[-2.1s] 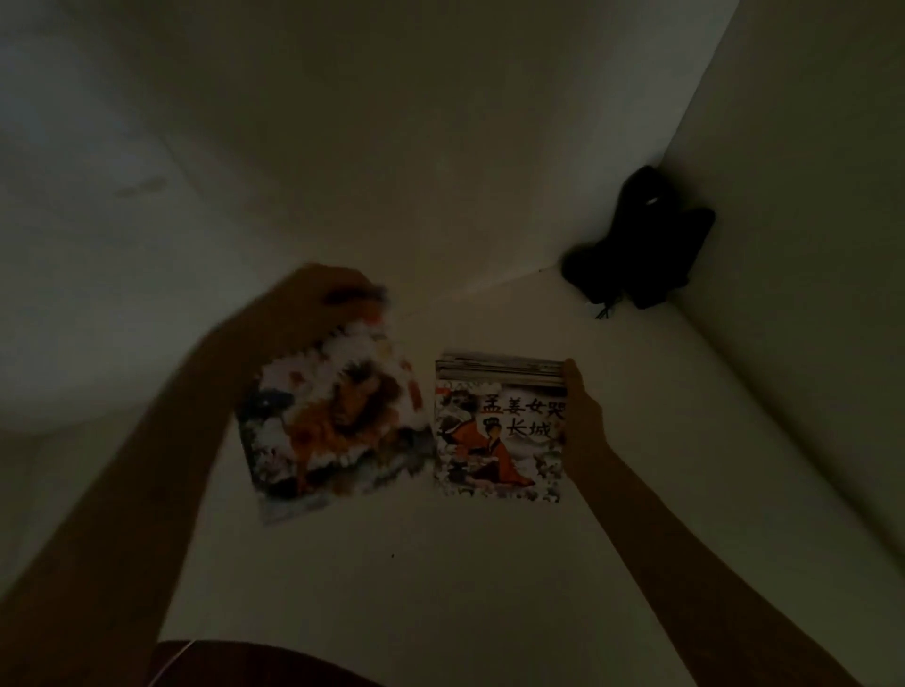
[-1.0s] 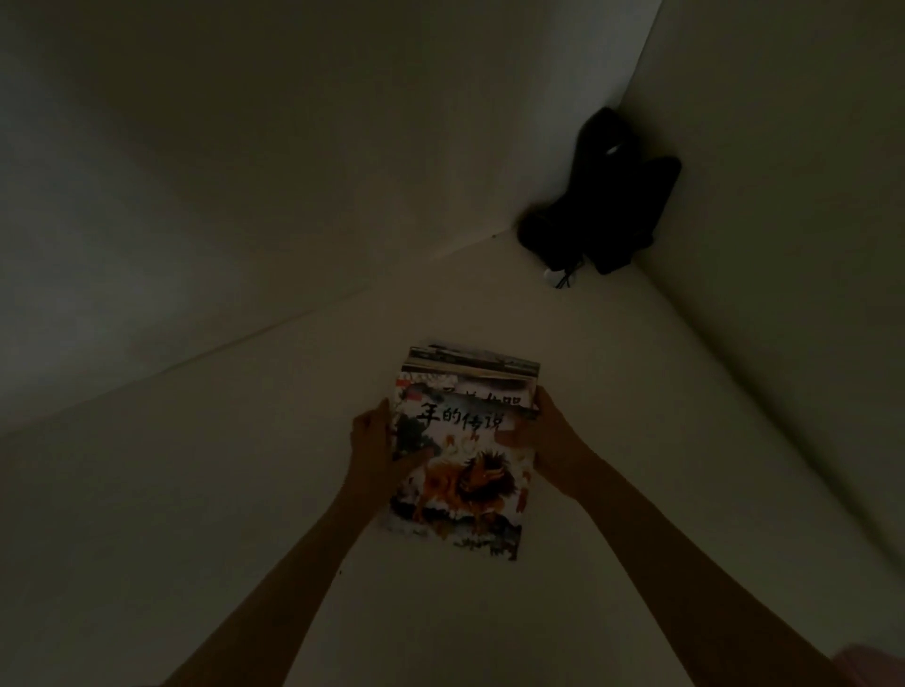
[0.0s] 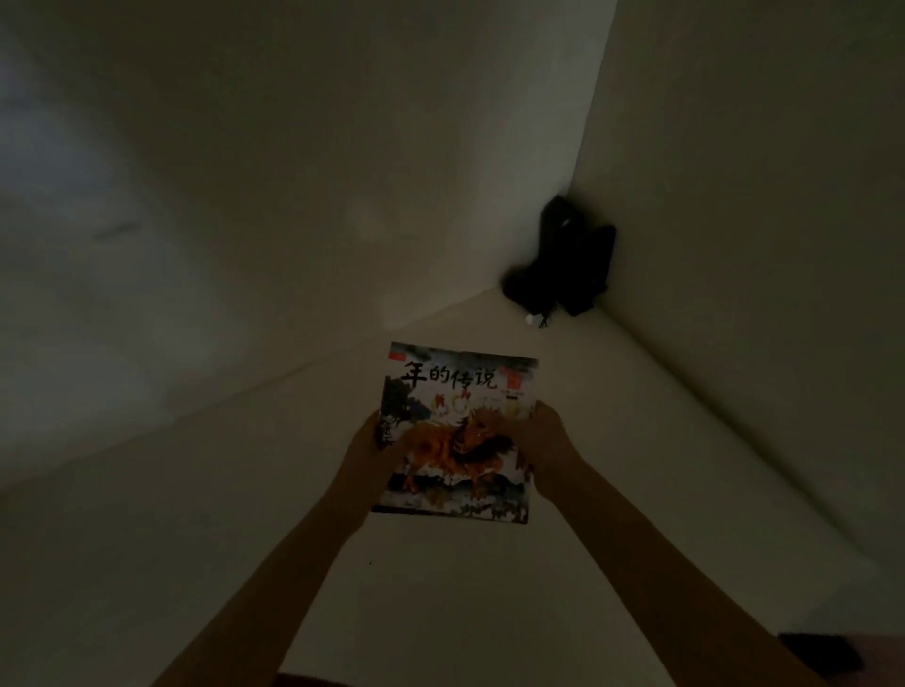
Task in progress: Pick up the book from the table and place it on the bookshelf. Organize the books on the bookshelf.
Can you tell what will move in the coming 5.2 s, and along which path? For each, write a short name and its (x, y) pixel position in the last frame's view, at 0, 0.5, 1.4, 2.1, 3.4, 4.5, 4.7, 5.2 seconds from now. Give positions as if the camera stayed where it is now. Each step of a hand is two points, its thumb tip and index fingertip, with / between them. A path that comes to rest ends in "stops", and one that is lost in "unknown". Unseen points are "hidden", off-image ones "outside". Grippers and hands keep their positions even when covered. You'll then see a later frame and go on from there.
stack of thin picture books: (455, 432) outside hidden hidden hidden hidden hidden hidden
right hand: (477, 411)/(487, 401) outside/(77, 176) unknown

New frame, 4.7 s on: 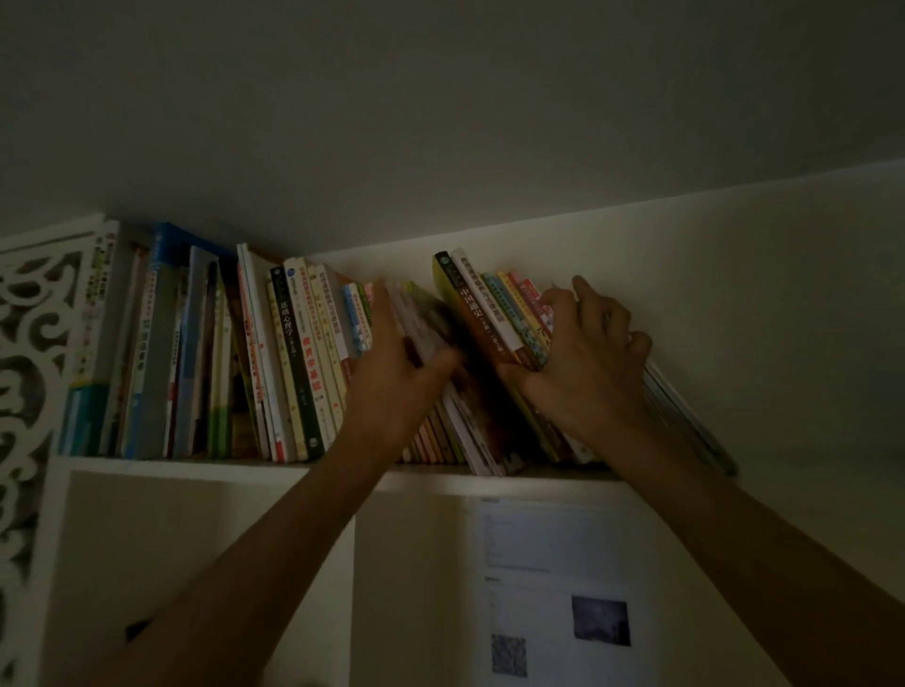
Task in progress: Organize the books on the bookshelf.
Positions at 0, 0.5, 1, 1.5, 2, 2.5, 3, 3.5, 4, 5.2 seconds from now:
stack of thin picture books: (672, 408) (672, 408) (672, 408) (722, 440) (613, 387) (585, 374) (584, 375) (595, 375) (608, 359) (615, 387)
small bunch of illustrated booklets: (460, 382) (449, 388) (614, 245) (672, 367) (660, 379) (614, 372) hidden hidden hidden hidden
pair of orange-white and dark brown textbooks: (502, 354) (461, 355) stops
group of colorful slim books: (534, 323) (598, 389) stops
left hand: (455, 342)/(394, 275) (448, 364)/(461, 368) (604, 228)/(611, 219) (701, 341)/(615, 314) (560, 441)/(472, 331) (499, 363)/(472, 308) (510, 379)/(453, 295) (514, 381)/(499, 309) (522, 403)/(425, 320) (361, 360)/(376, 357)
right hand: (496, 364)/(544, 287) (583, 335)/(612, 272) (780, 270)/(777, 281) (736, 406)/(705, 404) (639, 398)/(628, 371) (571, 392)/(577, 352) (524, 387)/(593, 270) (541, 380)/(606, 279) (577, 341)/(608, 340) (428, 415)/(457, 374)

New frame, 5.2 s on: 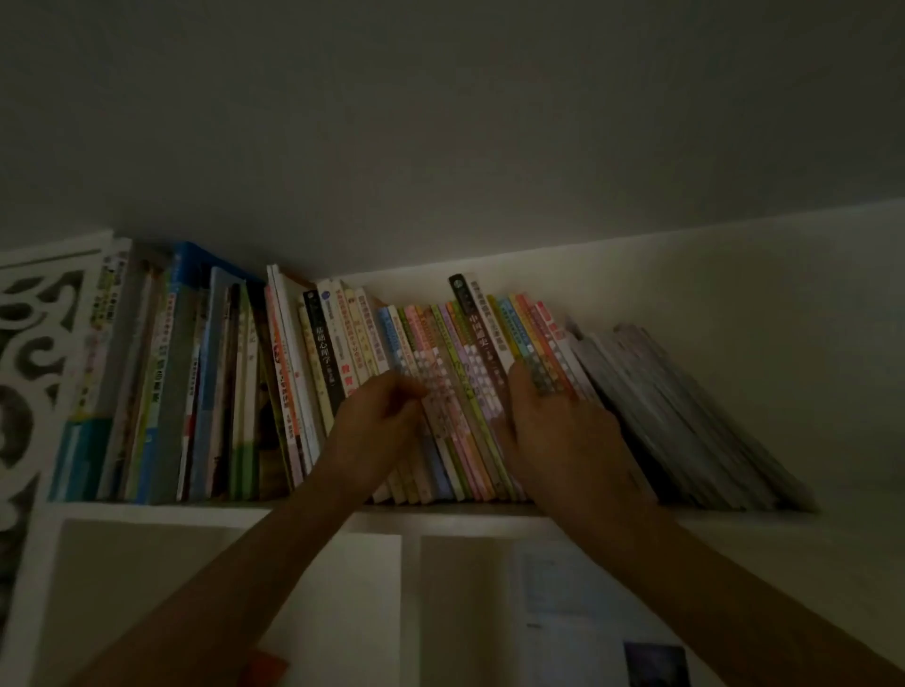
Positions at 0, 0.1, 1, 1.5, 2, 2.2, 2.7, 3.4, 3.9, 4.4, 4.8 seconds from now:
pair of orange-white and dark brown textbooks: (502, 371) (502, 371) (511, 379) (501, 381) (474, 372) (394, 358) (277, 379) (301, 386) (446, 344) (452, 393) (442, 396)
group of colorful slim books: (544, 354) (544, 354) (544, 354) (544, 354) (551, 352) (538, 373) (581, 413) (598, 393) (631, 378) (629, 370) (609, 385)
group of blue and pink slim books: (452, 401) (452, 401) (452, 401) (452, 401) (444, 399) (440, 398) (432, 396) (504, 386) (541, 388) (548, 391) (510, 400)
left hand: (413, 390)/(430, 387) (417, 394)/(431, 391) (538, 334)/(504, 342) (547, 366)/(502, 353) (453, 351)/(425, 320) (364, 346)/(330, 290) (229, 356)/(190, 292) (261, 361)/(228, 305) (404, 327)/(379, 287) (421, 377)/(365, 327) (446, 383)/(402, 328)
right hand: (485, 449)/(515, 404) (492, 419)/(523, 377) (530, 391)/(530, 374) (552, 395)/(549, 394) (561, 404)/(558, 401) (502, 412)/(529, 403) (413, 423)/(456, 354) (446, 399)/(437, 344) (486, 387)/(478, 331) (496, 394)/(477, 334) (455, 406)/(450, 344)

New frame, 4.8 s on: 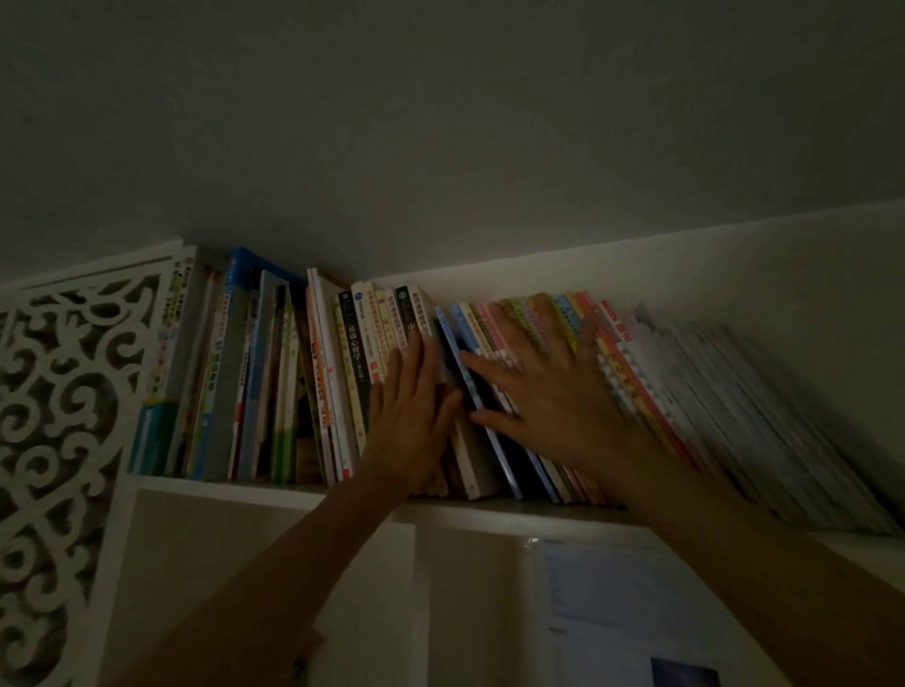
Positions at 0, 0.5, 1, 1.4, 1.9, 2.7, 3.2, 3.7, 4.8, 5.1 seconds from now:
stack of thin picture books: (749, 425) (749, 425) (750, 431) (697, 406) (651, 403) (570, 324) stops
pair of orange-white and dark brown textbooks: (445, 394) (424, 401) stops
group of colorful slim books: (629, 390) (606, 398) (608, 406) (608, 406) (576, 399) (514, 325) stops
group of blue and pink slim books: (526, 401) (501, 405) (500, 391) (500, 391) (495, 396) (497, 412) stops
left hand: (464, 382)/(424, 329) (482, 436)/(424, 331) (608, 438)/(521, 334) (617, 467)/(515, 345) (561, 435)/(496, 327) (510, 428)/(470, 372) (425, 412)/(426, 389) (357, 428)/(329, 338) (364, 424)/(338, 339) (371, 412)/(309, 331)
right hand: (472, 405)/(472, 345) (461, 398)/(479, 356) (717, 426)/(768, 332) (660, 415)/(690, 399) (602, 415)/(663, 354) (455, 333)/(460, 301) (446, 324)/(450, 276) (380, 321)/(384, 278) (354, 291)/(370, 277) (416, 299)/(437, 254)

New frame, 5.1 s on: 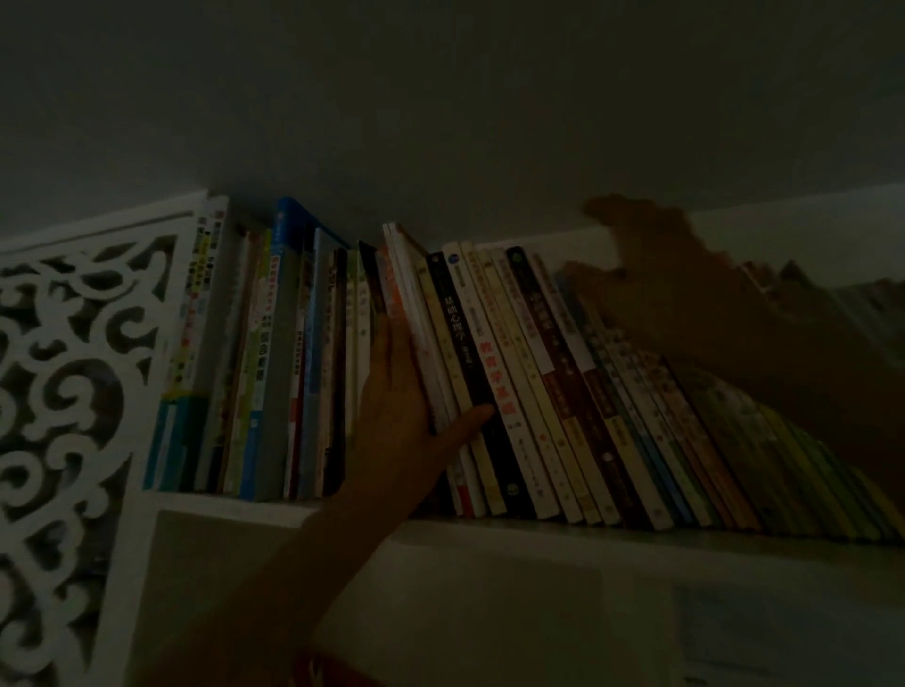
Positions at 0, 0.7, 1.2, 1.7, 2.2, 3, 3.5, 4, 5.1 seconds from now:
green psychology textbook paired with cream book: (474, 382) (473, 398) (467, 390) (465, 383) (436, 381) (411, 369) (428, 383) (437, 383) (422, 361)
white textbook with red title: (501, 380) (499, 393) (483, 382) (478, 390) (441, 379) (388, 361) (419, 375) (414, 371) (639, 502)
left hand: (498, 409)/(405, 301) (443, 433)/(396, 327) (409, 387)/(375, 307) (566, 483)/(431, 325) (499, 481)/(412, 322) (494, 441)/(382, 284) (439, 407)/(429, 310) (423, 376)/(419, 327) (462, 314)/(431, 311)
right hand: (556, 259)/(574, 202) (440, 364)/(458, 319) (389, 261)/(427, 223) (420, 266)/(442, 246) (417, 251)/(444, 237) (464, 262)/(479, 263) (439, 258)/(425, 246) (457, 255)/(424, 241) (480, 315)/(526, 221)

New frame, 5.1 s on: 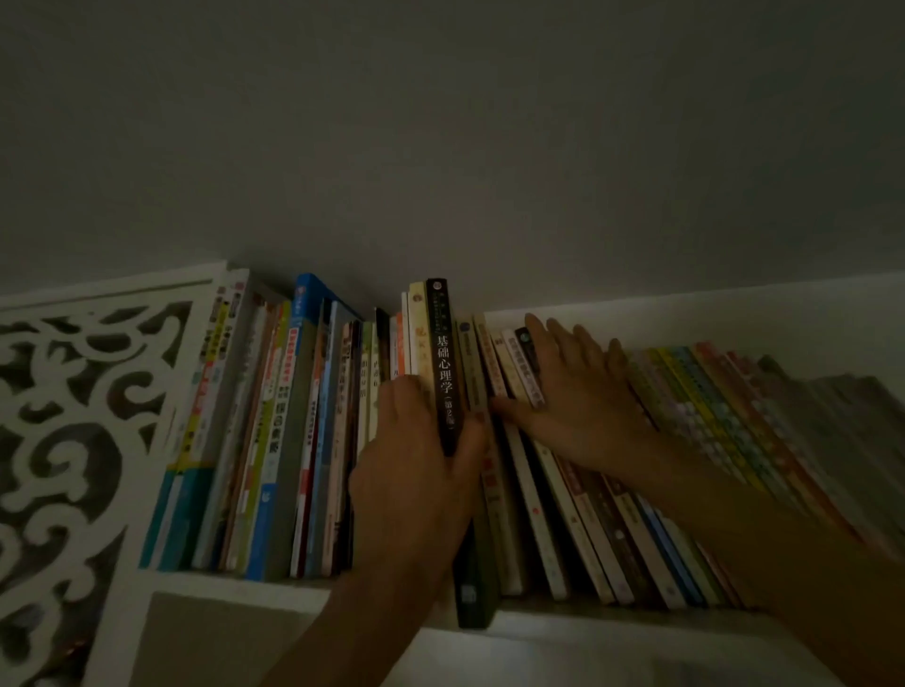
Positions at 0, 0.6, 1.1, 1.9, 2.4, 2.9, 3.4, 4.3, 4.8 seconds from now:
pair of orange-white and dark brown textbooks: (594, 489) (611, 498) (656, 505) (648, 491) (654, 489) (654, 500) (657, 498) (682, 490) (694, 494)
green psychology textbook paired with cream book: (450, 446) (452, 451) (509, 406) (539, 370) (532, 311) (486, 334) (518, 363) (524, 338) (553, 412)
left hand: (483, 399)/(451, 393) (471, 402)/(444, 359) (510, 340)/(487, 289) (527, 294)/(509, 265) (514, 261)/(488, 221) (474, 277)/(466, 242) (510, 319)/(473, 255) (519, 285)/(494, 276) (560, 376)/(507, 359)
right hand: (490, 391)/(530, 305) (503, 390)/(542, 313) (524, 373)/(581, 307) (578, 349)/(594, 327) (578, 345)/(598, 311) (521, 388)/(544, 321) (556, 376)/(559, 324) (568, 379)/(582, 316) (582, 374)/(586, 315)

